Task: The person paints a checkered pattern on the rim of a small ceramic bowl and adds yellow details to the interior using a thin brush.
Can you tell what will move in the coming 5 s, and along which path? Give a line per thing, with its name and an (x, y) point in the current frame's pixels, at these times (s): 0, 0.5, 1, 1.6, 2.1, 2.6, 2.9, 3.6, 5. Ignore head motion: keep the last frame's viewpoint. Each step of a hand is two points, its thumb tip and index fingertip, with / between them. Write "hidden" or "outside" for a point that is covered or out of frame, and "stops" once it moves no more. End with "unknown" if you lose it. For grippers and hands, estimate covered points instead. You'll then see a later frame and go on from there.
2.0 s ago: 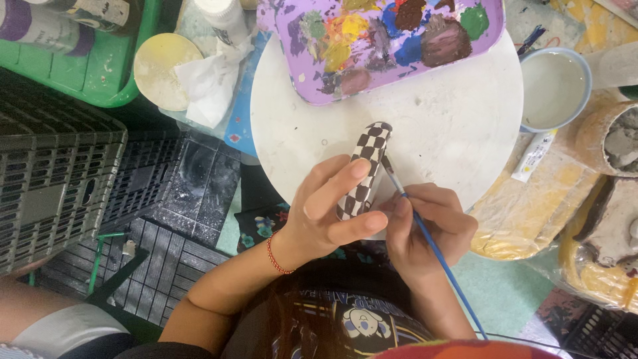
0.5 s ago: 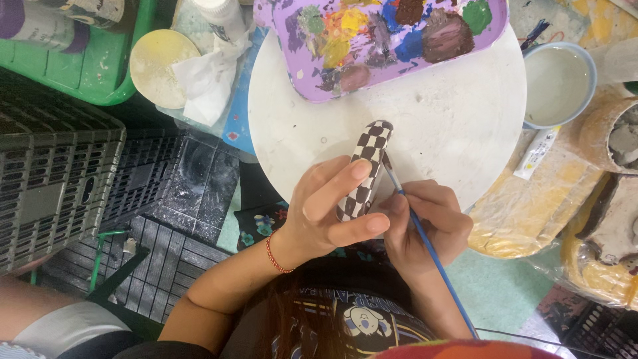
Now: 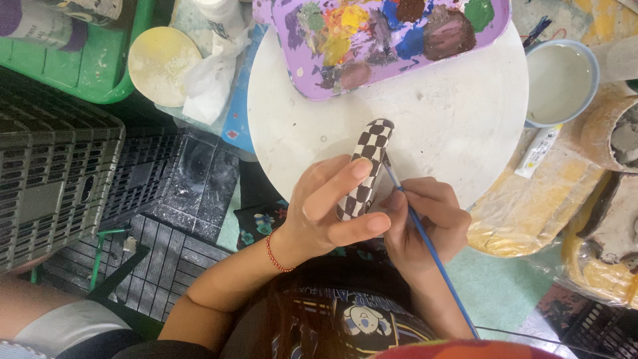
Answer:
blue-handled paintbrush: (429, 244) (469, 255) (439, 251) (526, 186) (501, 194) (498, 191) (498, 191) (495, 192) (501, 198)
left hand: (375, 200)/(384, 220) (374, 194)/(374, 210) (373, 199)/(371, 222) (367, 204)/(376, 175) (349, 198)/(370, 152) (350, 198)/(374, 152) (350, 199)/(371, 153) stops
right hand: (394, 196)/(424, 197) (436, 216)/(461, 215) (411, 211)/(422, 214) (482, 187)/(479, 182) (439, 180)/(449, 179) (432, 179)/(443, 176) (435, 178)/(444, 175) (433, 180)/(443, 178) (452, 183)/(463, 183)

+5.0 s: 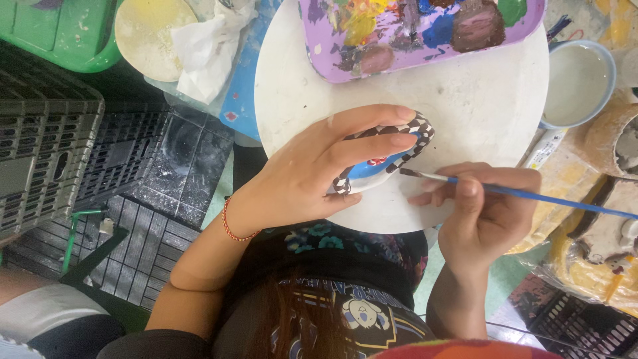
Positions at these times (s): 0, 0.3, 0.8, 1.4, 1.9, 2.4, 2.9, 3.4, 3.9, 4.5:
small checkered ceramic bowl: (382, 156) (380, 141) (357, 156) (338, 163) (332, 163) (331, 165) (332, 164) (333, 166) (333, 167) (347, 152)
blue-handled paintbrush: (522, 193) (538, 223) (457, 297) (403, 295) (393, 282) (393, 284) (394, 284) (394, 282) (395, 281) (423, 290)
left hand: (368, 189)/(401, 144) (368, 188)/(383, 124) (391, 208)/(265, 108) (389, 207)/(265, 114) (385, 203)/(261, 112) (383, 206)/(266, 109) (386, 207)/(268, 110) (383, 210)/(266, 107) (384, 221)/(269, 106) (362, 221)/(289, 90)
right hand: (473, 177)/(481, 176) (501, 203)/(509, 192) (460, 291)/(487, 269) (398, 297)/(431, 280) (368, 256)/(380, 263) (366, 250)/(415, 266) (377, 262)/(418, 270) (364, 255)/(413, 274) (372, 257)/(412, 269) (424, 263)/(457, 253)

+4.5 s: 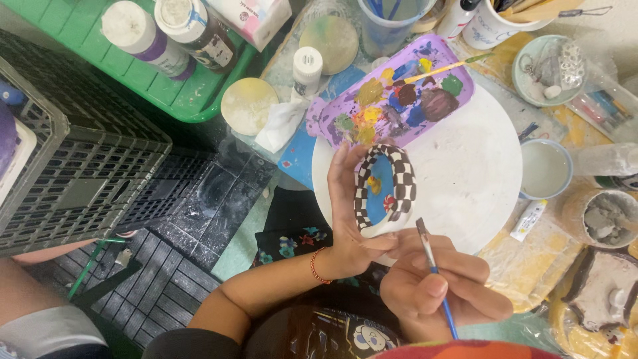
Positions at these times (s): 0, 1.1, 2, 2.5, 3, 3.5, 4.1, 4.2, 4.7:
small checkered ceramic bowl: (385, 189) (414, 188) (416, 188) (417, 187) (416, 187) (415, 187) (412, 186) (411, 187) (406, 200)
blue-handled paintbrush: (442, 294) (496, 265) (495, 267) (497, 267) (496, 266) (495, 266) (499, 282) (487, 289) (447, 302)
left hand: (395, 238)/(344, 144) (418, 234)/(389, 146) (419, 235)/(401, 149) (418, 235)/(400, 148) (418, 233)/(400, 149) (418, 233)/(398, 148) (408, 228)/(397, 146) (406, 227)/(393, 146) (419, 253)/(393, 148)
right hand: (444, 267)/(465, 270) (490, 247)/(484, 250) (482, 244)/(482, 249) (486, 244)/(485, 251) (484, 245)/(484, 252) (484, 243)/(482, 251) (500, 268)/(496, 261) (489, 274)/(493, 269) (446, 292)/(458, 289)

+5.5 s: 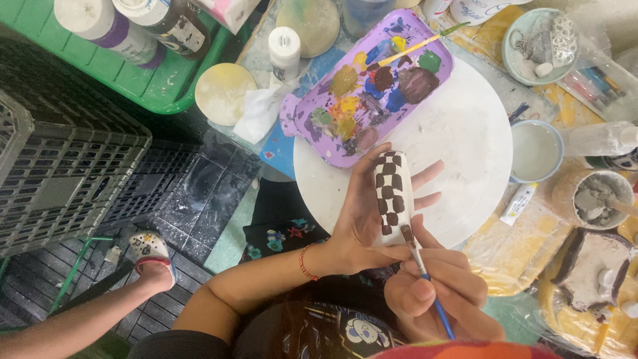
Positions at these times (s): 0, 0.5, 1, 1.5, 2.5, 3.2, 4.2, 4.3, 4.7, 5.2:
small checkered ceramic bowl: (394, 196) (394, 196) (396, 195) (392, 197) (392, 200) (390, 200) (391, 198) (390, 198) (400, 195) (421, 196)
blue-handled paintbrush: (433, 293) (434, 290) (436, 290) (462, 297) (453, 299) (451, 298) (460, 299) (470, 298) (492, 292) (544, 258)
left hand: (415, 259)/(385, 150) (414, 257)/(384, 150) (416, 259)/(386, 150) (415, 260)/(377, 149) (414, 261)/(376, 154) (416, 260)/(374, 155) (414, 261)/(379, 153) (417, 256)/(380, 154) (420, 253)/(391, 151) (420, 254)/(422, 155)
right hand: (427, 281)/(448, 278) (430, 273)/(459, 276) (440, 280)/(469, 287) (461, 285)/(482, 279) (453, 290)/(468, 269) (446, 286)/(470, 275) (467, 287)/(498, 287) (473, 283)/(490, 284) (493, 264)/(503, 267) (523, 233)/(528, 239)

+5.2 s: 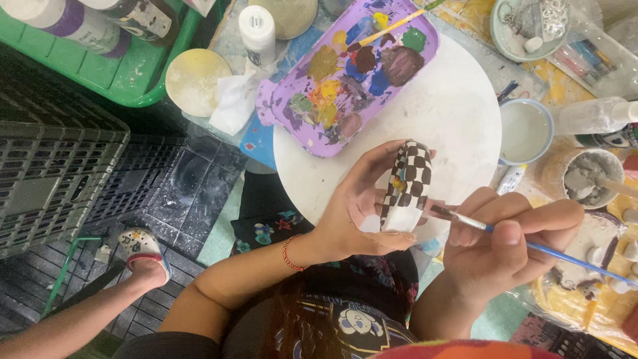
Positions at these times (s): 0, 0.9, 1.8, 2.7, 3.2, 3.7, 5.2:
blue-handled paintbrush: (534, 247) (530, 256) (530, 253) (530, 265) stops
right hand: (512, 222)/(519, 227) (499, 223)/(520, 229) (500, 220)/(518, 227) (519, 244)/(524, 241) (517, 236)/(518, 237) stops

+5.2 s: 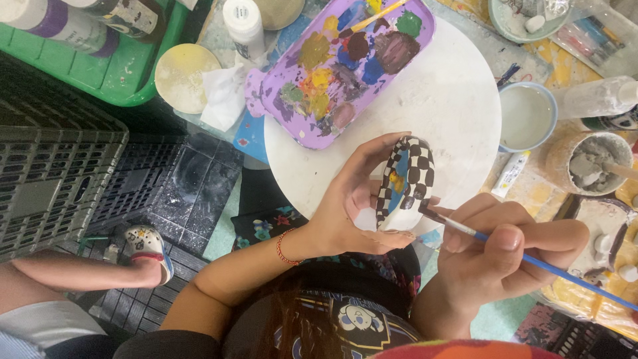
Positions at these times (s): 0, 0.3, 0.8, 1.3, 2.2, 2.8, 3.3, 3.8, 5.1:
small checkered ceramic bowl: (405, 183) (405, 184) (405, 184) (403, 184) (404, 184) (405, 183) (405, 183) (404, 184) (379, 186)
blue-handled paintbrush: (528, 259) (528, 258) (528, 256) (530, 266) (528, 264) (530, 263) (530, 264) (536, 255) (525, 71)
left hand: (403, 245)/(401, 142) (404, 244)/(401, 141) (406, 245)/(401, 142) (404, 246)/(402, 137) (404, 247)/(397, 141) (403, 248)/(398, 140) (403, 247)/(397, 140) (403, 248)/(399, 135) (379, 230)/(374, 143)
right hand: (510, 232)/(513, 233) (511, 227)/(514, 231) (515, 222)/(513, 230) (507, 232)/(508, 236) (506, 229)/(527, 238) (507, 230)/(530, 238) (507, 231)/(529, 235) (518, 229)/(524, 231) (473, 56)/(488, 65)

